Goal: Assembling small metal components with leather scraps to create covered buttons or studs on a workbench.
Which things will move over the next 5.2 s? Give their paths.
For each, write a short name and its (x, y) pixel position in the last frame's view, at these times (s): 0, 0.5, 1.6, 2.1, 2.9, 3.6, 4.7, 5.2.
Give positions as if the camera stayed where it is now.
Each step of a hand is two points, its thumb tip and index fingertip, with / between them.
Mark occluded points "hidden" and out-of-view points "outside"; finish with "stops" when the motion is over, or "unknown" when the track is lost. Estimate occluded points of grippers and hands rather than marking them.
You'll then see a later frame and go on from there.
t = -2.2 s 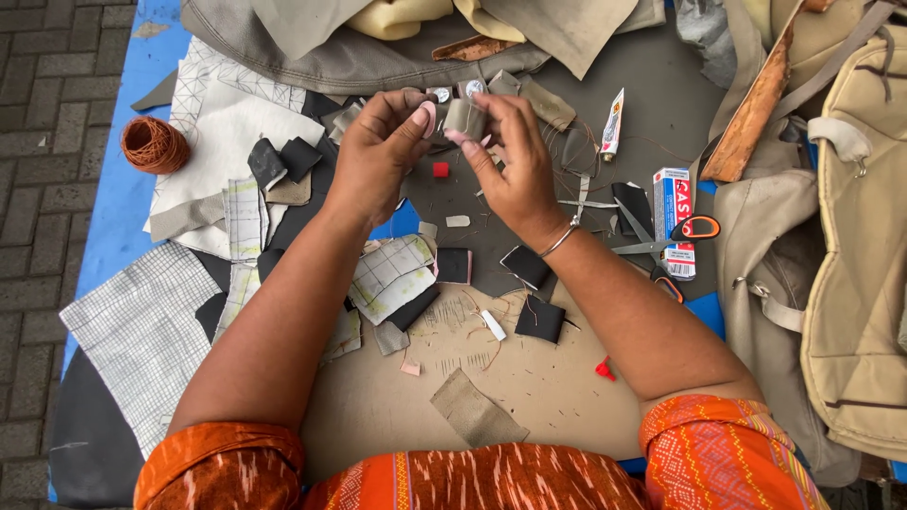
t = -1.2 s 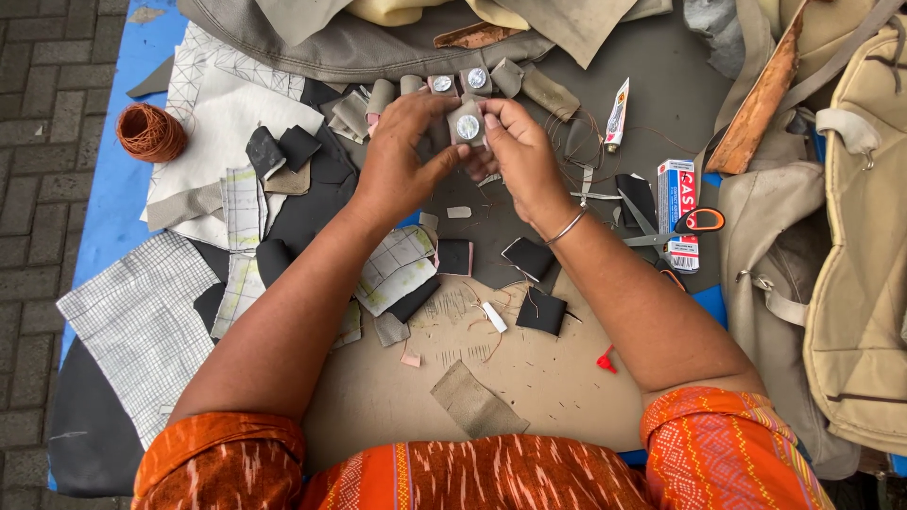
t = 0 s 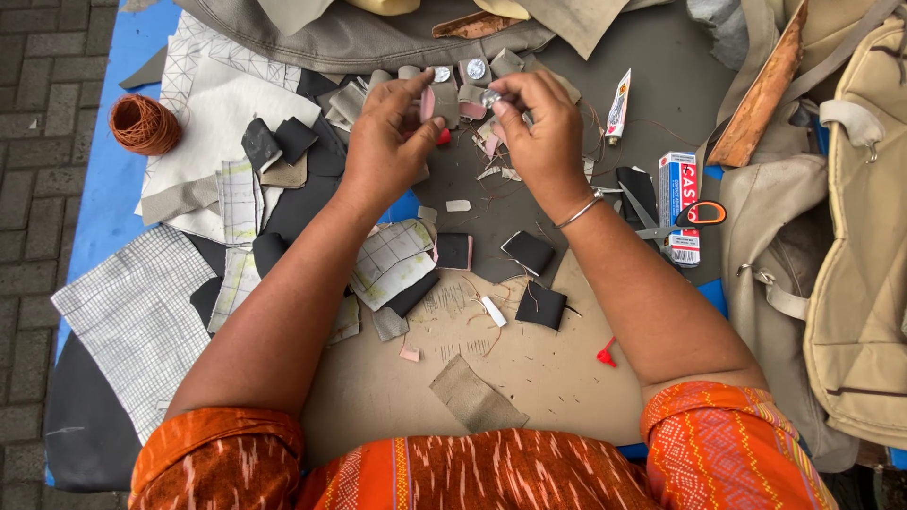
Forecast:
grey leather roll with pink core: (439, 103) (450, 150) (433, 122) (448, 160) stops
shiny silver button: (489, 99) (459, 178) stops
shiny silver button: hidden (466, 111) (461, 128) (480, 132) hidden hidden (518, 156) (518, 156)
left hand: (438, 122)/(431, 72) (403, 118)/(421, 61) (423, 107)/(423, 101) (417, 108)/(423, 100) (444, 135)/(439, 90) (441, 142)/(443, 98) (437, 89)/(433, 65) (435, 71)/(442, 64)
right hand: (500, 102)/(495, 92) (504, 123)/(473, 113) (456, 136)/(461, 114) (489, 124)/(476, 119) (471, 124)/(465, 103) (483, 110)/(480, 103) (471, 80)/(470, 51) (469, 82)/(473, 58)

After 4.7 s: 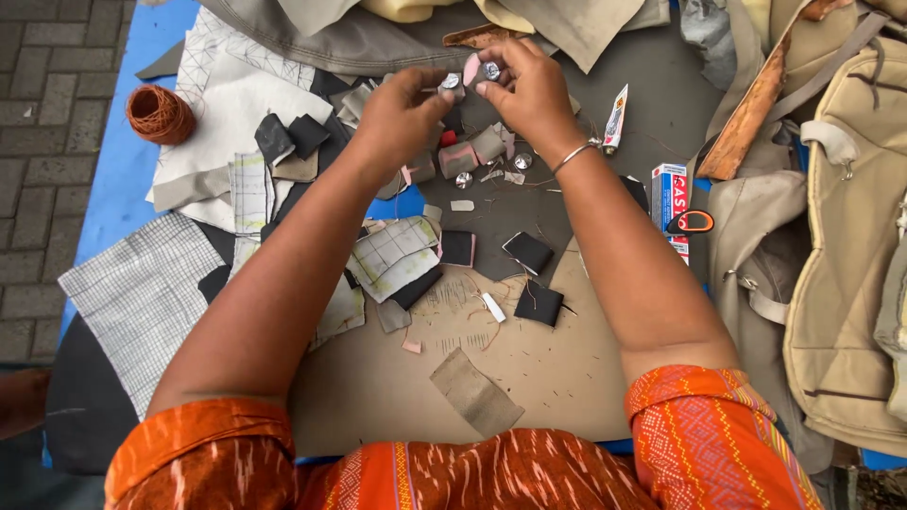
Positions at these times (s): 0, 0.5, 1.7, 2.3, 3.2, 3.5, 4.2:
grey leather roll with pink core: (451, 86) (464, 93) (475, 83) (470, 91) (469, 87) (460, 77) hidden
shiny silver button: (490, 71) (494, 78) (494, 79) (490, 77) (484, 74) (505, 59) (542, 149)
left hand: (451, 94)/(447, 72) (451, 77)/(457, 71) (457, 83)/(460, 77) (453, 77)/(450, 82) (457, 83)/(451, 74) (443, 78)/(440, 71) (468, 101)/(468, 97)
right hand: (482, 88)/(483, 61) (482, 89)/(487, 67) (474, 96)/(479, 62) (465, 89)/(474, 77) (490, 70)/(484, 65) (514, 55)/(512, 48) (523, 106)/(512, 94)

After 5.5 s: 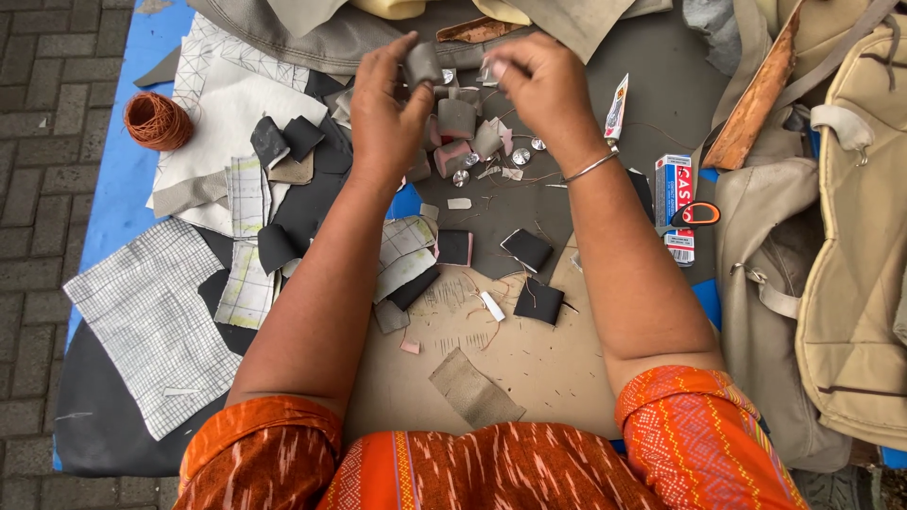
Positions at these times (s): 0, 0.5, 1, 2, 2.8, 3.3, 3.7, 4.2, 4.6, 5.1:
grey leather roll with pink core: hidden hidden hidden hidden (424, 96) (416, 63) (418, 63) (421, 66) (420, 68) (484, 112)
grey leather roll with pink core: (422, 64) (426, 82) (421, 61) (460, 119) stops
left hand: (426, 85)/(413, 36) (412, 84)/(423, 40) (441, 91)/(420, 38) (418, 100)/(421, 73) (425, 113)/(414, 83) (406, 70)/(405, 46) (410, 72)/(409, 46) (413, 75)/(412, 49) (412, 76)/(408, 60) (478, 114)/(494, 92)
right hand: (494, 66)/(488, 54) (451, 81)/(450, 58) (447, 61)/(434, 43) (482, 92)/(457, 86) (529, 43)/(506, 29) (502, 62)/(487, 37) (538, 85)/(519, 48) (607, 141)/(554, 105) (554, 170)/(542, 161) (532, 142)/(513, 123)

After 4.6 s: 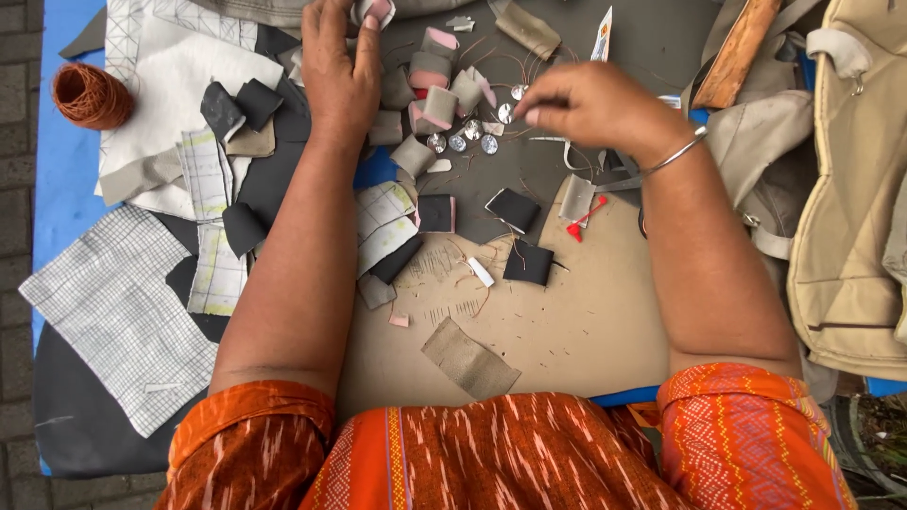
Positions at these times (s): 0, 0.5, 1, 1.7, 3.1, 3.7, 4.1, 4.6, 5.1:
grey leather roll with pink core: (376, 11) (451, 58) (427, 32) (417, 20) (399, 51) (420, 43) (431, 63) (434, 65) (397, 43)
shiny silver button: (506, 113) (506, 113) (506, 113) (506, 113) hidden (504, 24) (478, 33) (470, 36) (492, 11)
needle with brown thread: hidden hidden hidden hidden (535, 15) outside (452, 14) (455, 11) outside
left hand: (367, 20)/(361, 1) (444, 61)/(461, 34) (410, 37)/(420, 13) (407, 27)/outside (371, 45)/(417, 44) (399, 9)/(422, 37) (425, 26)/(447, 13) (430, 30)/(449, 17) (381, 7)/(395, 24)
right hand: (532, 120)/(519, 111) (507, 91)/(485, 70) (504, 91)/(510, 76) (555, 85)/(536, 84) (541, 15)/(521, 18) (504, 4)/outside (484, 16)/(459, 8) (475, 16)/outside outside

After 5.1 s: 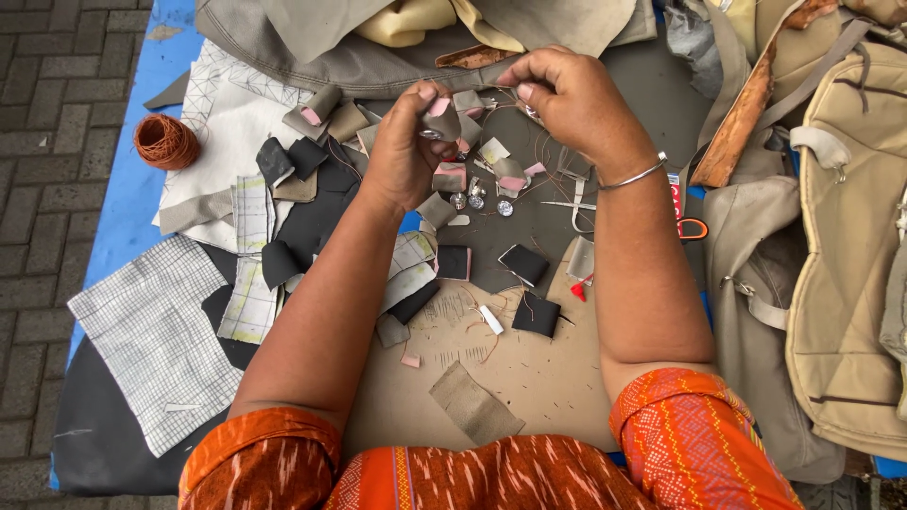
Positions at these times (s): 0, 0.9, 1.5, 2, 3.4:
grey leather roll with pink core: (441, 119) (416, 110) (411, 97) (470, 119) (431, 112)
shiny silver button: (531, 109) (558, 79) hidden hidden hidden
needle with brown thread: (499, 88) (548, 40) (547, 61) (534, 30) hidden
left hand: (431, 91)/(440, 104) (399, 95)/(424, 96) (407, 83)/(381, 48) (466, 98)/(445, 37) (422, 69)/(435, 91)
right hand: (523, 90)/(501, 81) (557, 47)/(547, 31) (559, 56)/(552, 50) (540, 48)/(531, 44) (863, 30)/(850, 62)

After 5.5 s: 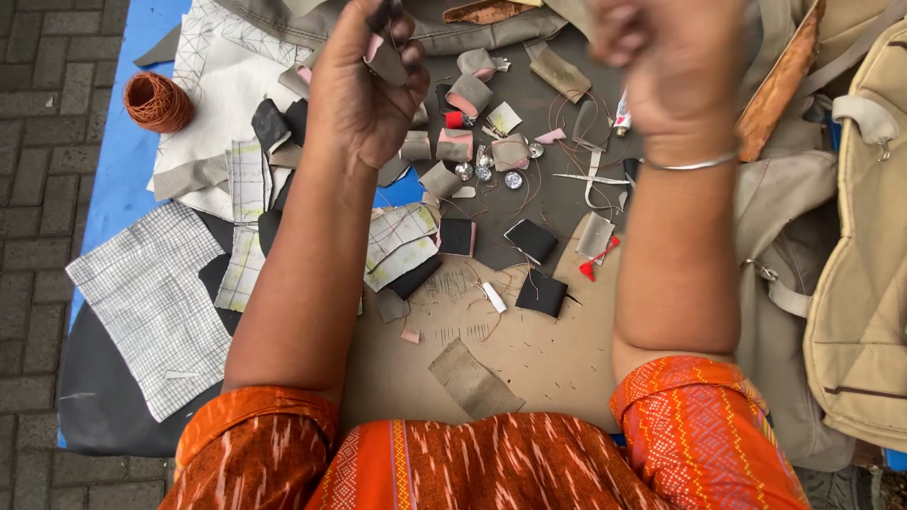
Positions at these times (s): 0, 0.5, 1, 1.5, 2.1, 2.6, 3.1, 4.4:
grey leather roll with pink core: (385, 60) (424, 92) hidden hidden hidden (451, 92) hidden hidden
needle with brown thread: hidden (465, 30) (530, 30) (545, 18) (567, 2) (540, 10) outside outside
left hand: outside/(383, 12) (444, 29)/(437, 49) (489, 96)/(480, 103) (487, 106)/(480, 114) (520, 79)/(523, 59) (500, 55)/(479, 26) (488, 60)/(486, 45) (508, 83)/(513, 78)
right hand: outside/(654, 11) (474, 51)/(477, 52) outside/(625, 10) unknown

